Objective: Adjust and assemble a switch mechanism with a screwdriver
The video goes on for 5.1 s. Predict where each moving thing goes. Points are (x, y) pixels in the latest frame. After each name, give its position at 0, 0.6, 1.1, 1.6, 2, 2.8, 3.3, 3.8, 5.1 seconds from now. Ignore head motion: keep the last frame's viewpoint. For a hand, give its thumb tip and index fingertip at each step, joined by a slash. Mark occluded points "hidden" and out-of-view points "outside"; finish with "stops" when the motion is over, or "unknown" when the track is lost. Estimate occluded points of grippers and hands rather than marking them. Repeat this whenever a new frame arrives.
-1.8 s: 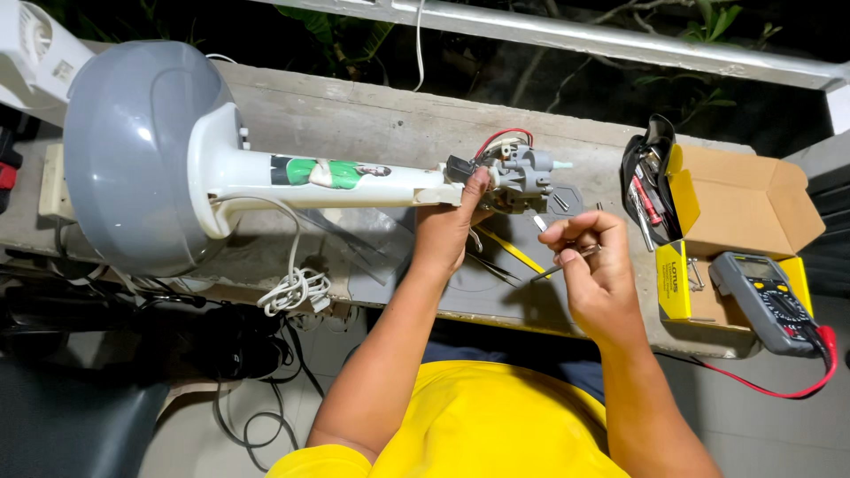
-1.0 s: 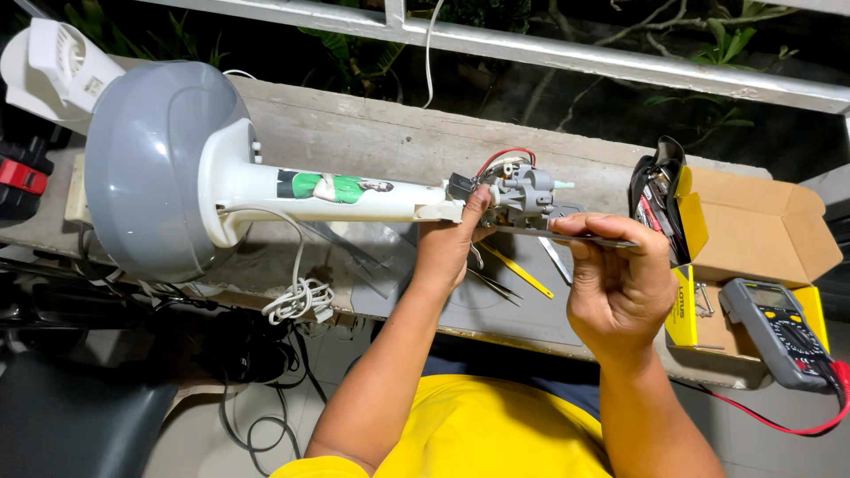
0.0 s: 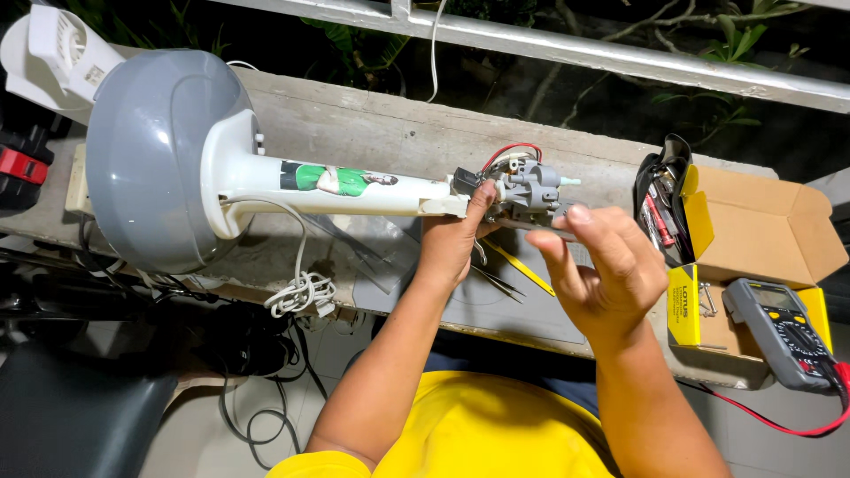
white and gray desk fan with exposed motor: (282, 175) (282, 176) (286, 175) (286, 176) (286, 176) (287, 175) (282, 177) (283, 177) (275, 198)
thin metal screwdriver: (551, 231) (543, 239) (539, 242) (537, 241) (532, 237) (543, 242) (530, 241) (534, 243) (622, 232)
black capacitor with red wires: (466, 181) (466, 180) (469, 181) (467, 183) (467, 181) (468, 181) (464, 181) (465, 182) (452, 202)
left hand: (495, 186)/(468, 170) (492, 187)/(467, 170) (495, 187)/(465, 170) (496, 188)/(465, 171) (496, 186)/(468, 171) (498, 186)/(468, 172) (496, 185)/(469, 172) (497, 187)/(475, 174) (481, 205)/(459, 191)
right hand: (534, 236)/(572, 214) (556, 241)/(548, 237) (551, 238)/(536, 222) (537, 253)/(543, 224) (544, 238)/(526, 220) (550, 241)/(540, 208) (535, 247)/(540, 227) (536, 245)/(531, 222) (605, 225)/(598, 228)

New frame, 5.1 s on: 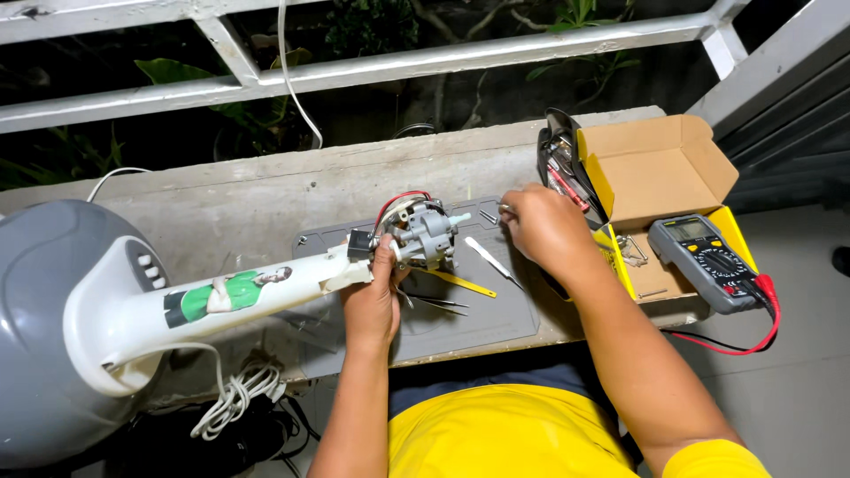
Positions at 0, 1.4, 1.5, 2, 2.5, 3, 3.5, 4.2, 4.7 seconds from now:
white and gray desk fan with exposed motor: (169, 311) (185, 306) (187, 309) (205, 300) (210, 299) (211, 296) (194, 290) stops
thin metal screwdriver: (531, 216) hidden hidden (465, 215) (473, 216) (462, 225) (446, 237) (456, 228) (428, 238)
black capacitor with red wires: (360, 244) (369, 242) (367, 244) (371, 227) (373, 226) (376, 224) (373, 221) stops
left hand: (388, 239)/(366, 230) (387, 243)/(371, 237) (386, 243)/(373, 239) (394, 238)/(376, 237) (392, 234)/(380, 237) (398, 229)/(377, 229) (388, 227)/(389, 223) (396, 216)/(377, 227) (394, 212)/(377, 223)
right hand: (514, 215)/(509, 219) (423, 229)/(422, 228) (422, 230)/(431, 228) (419, 240)/(415, 231) (423, 241)/(419, 229) (415, 228)/(412, 212) (440, 242)/(438, 228) (449, 225)/(456, 217) (429, 248)/(434, 243)

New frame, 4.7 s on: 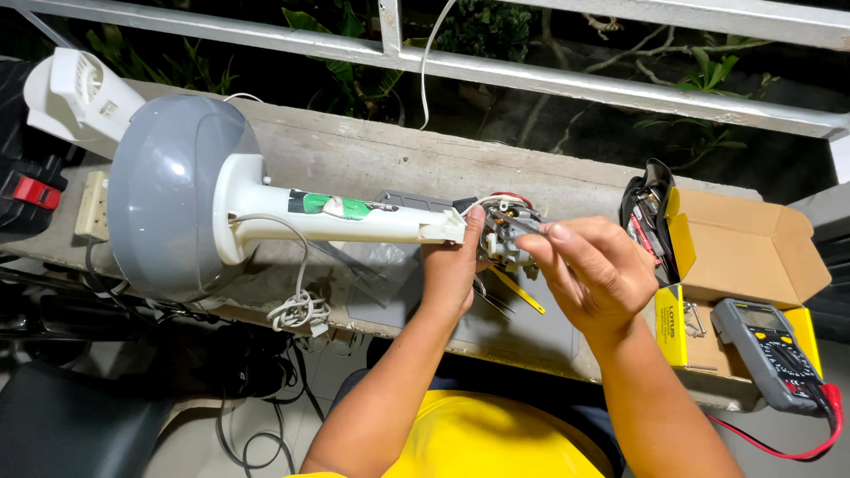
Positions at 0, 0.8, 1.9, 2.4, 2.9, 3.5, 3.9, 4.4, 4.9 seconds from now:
thin metal screwdriver: (538, 228) (553, 228) (542, 235) (532, 233) (538, 230) (531, 236) (536, 228) (603, 273) (636, 295)
right hand: (532, 238)/(547, 233) (567, 233)/(573, 201) (538, 250)/(554, 217) (540, 245)/(549, 230) (535, 246)/(537, 237) (549, 247)/(522, 243) (549, 236)/(529, 231) (640, 198)/(626, 187) (571, 249)/(572, 254)

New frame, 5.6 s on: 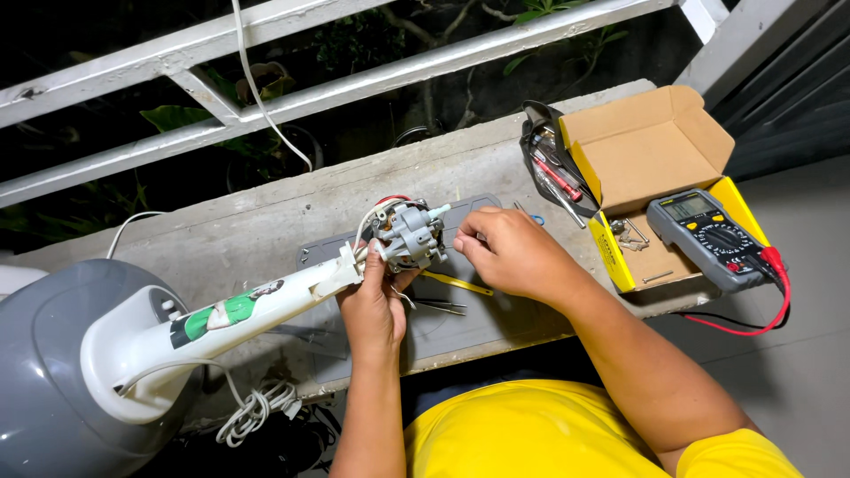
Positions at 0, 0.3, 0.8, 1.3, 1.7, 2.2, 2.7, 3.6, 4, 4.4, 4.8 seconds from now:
thin metal screwdriver: (528, 244) (508, 248) (471, 255) (516, 195) (478, 241) (480, 215) (479, 221) (466, 220) (465, 218) (465, 224) (464, 232)
right hand: (463, 241)/(470, 249) (459, 239)/(467, 246) (448, 249)/(448, 246) (505, 213)/(483, 196) (468, 241)/(458, 226) (488, 208)/(513, 169) (456, 226)/(490, 196) (452, 219)/(462, 189) (482, 206)/(459, 181) (464, 217)/(459, 194) (460, 243)/(461, 201)

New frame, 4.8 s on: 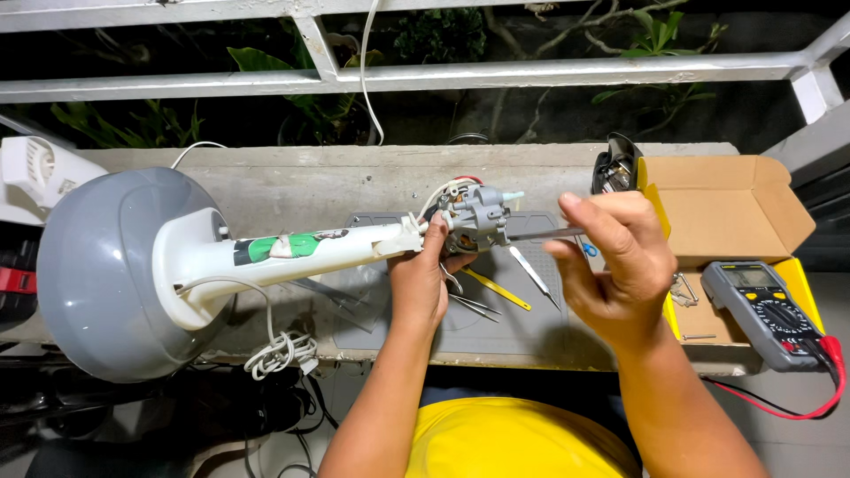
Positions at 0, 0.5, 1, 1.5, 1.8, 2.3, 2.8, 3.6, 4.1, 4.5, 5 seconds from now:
white and gray desk fan with exposed motor: (236, 258) (235, 260) (235, 259) (235, 259) (235, 261) (235, 268) (239, 287) (248, 307) (242, 285) (235, 268) (241, 285)
thin metal screwdriver: (558, 234) (559, 243) (554, 238) (562, 236) (553, 239) (583, 268) (562, 231) (514, 216) stops
left hand: (439, 217)/(433, 210) (439, 223)/(437, 216) (439, 225)/(433, 218) (439, 225)/(433, 218) (439, 226)/(435, 218) (445, 233)/(429, 226) (443, 254)/(423, 244) (448, 268)/(423, 255) (445, 238)/(424, 236) (443, 223)/(428, 224) (446, 248)/(426, 243)
right hand: (554, 243)/(571, 202) (545, 255)/(556, 245) (566, 261)/(565, 233) (554, 267)/(567, 238) (557, 265)/(562, 250) (578, 285)/(660, 247) (567, 253)/(575, 270) (539, 285)/(529, 278) (524, 233)/(516, 225) (520, 255)/(516, 251) (526, 238)/(522, 235)

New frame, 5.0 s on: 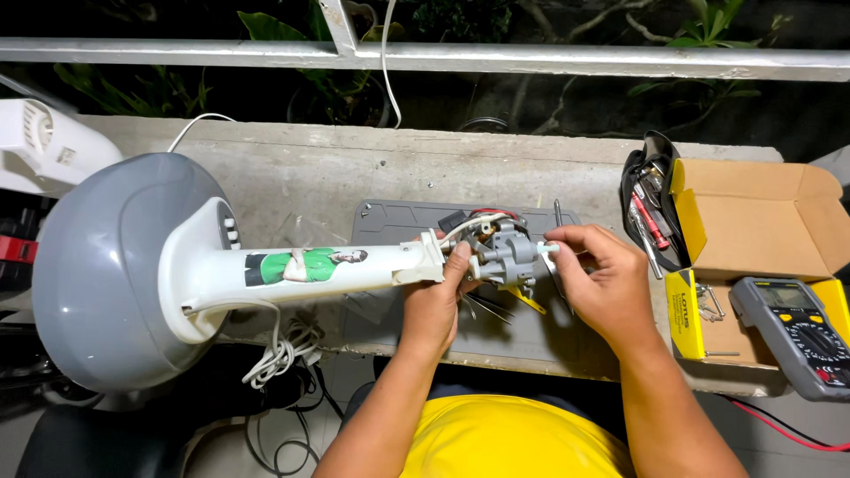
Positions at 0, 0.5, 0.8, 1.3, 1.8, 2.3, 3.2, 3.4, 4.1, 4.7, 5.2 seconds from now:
white and gray desk fan with exposed motor: (247, 272) (257, 295) (257, 298) (257, 306) (252, 297) (249, 286) (239, 257) (236, 250) (238, 243) (244, 238) (254, 242)
black capacitor with red wires: (453, 220) (457, 234) (458, 236) (464, 204) (536, 317) (552, 282) (604, 268) (617, 247) (434, 242) (444, 246) (444, 241)
left hand: (466, 245)/(443, 236) (466, 266)/(441, 250) (465, 267)/(440, 252) (469, 274)/(443, 252) (465, 268)/(442, 251) (460, 264)/(441, 248) (458, 238)/(441, 230) (457, 229)/(441, 223) (465, 238)/(455, 218) (467, 203)/(449, 206) (468, 202)/(451, 210)
right hand: (554, 240)/(550, 237) (531, 217)/(512, 212) (500, 242)/(492, 243) (524, 235)/(516, 238) (548, 249)/(537, 243) (545, 277)/(546, 234) (608, 268)/(604, 254) (617, 262)/(611, 229) (426, 252)/(439, 229) (445, 255)/(442, 228) (448, 251)/(435, 225)

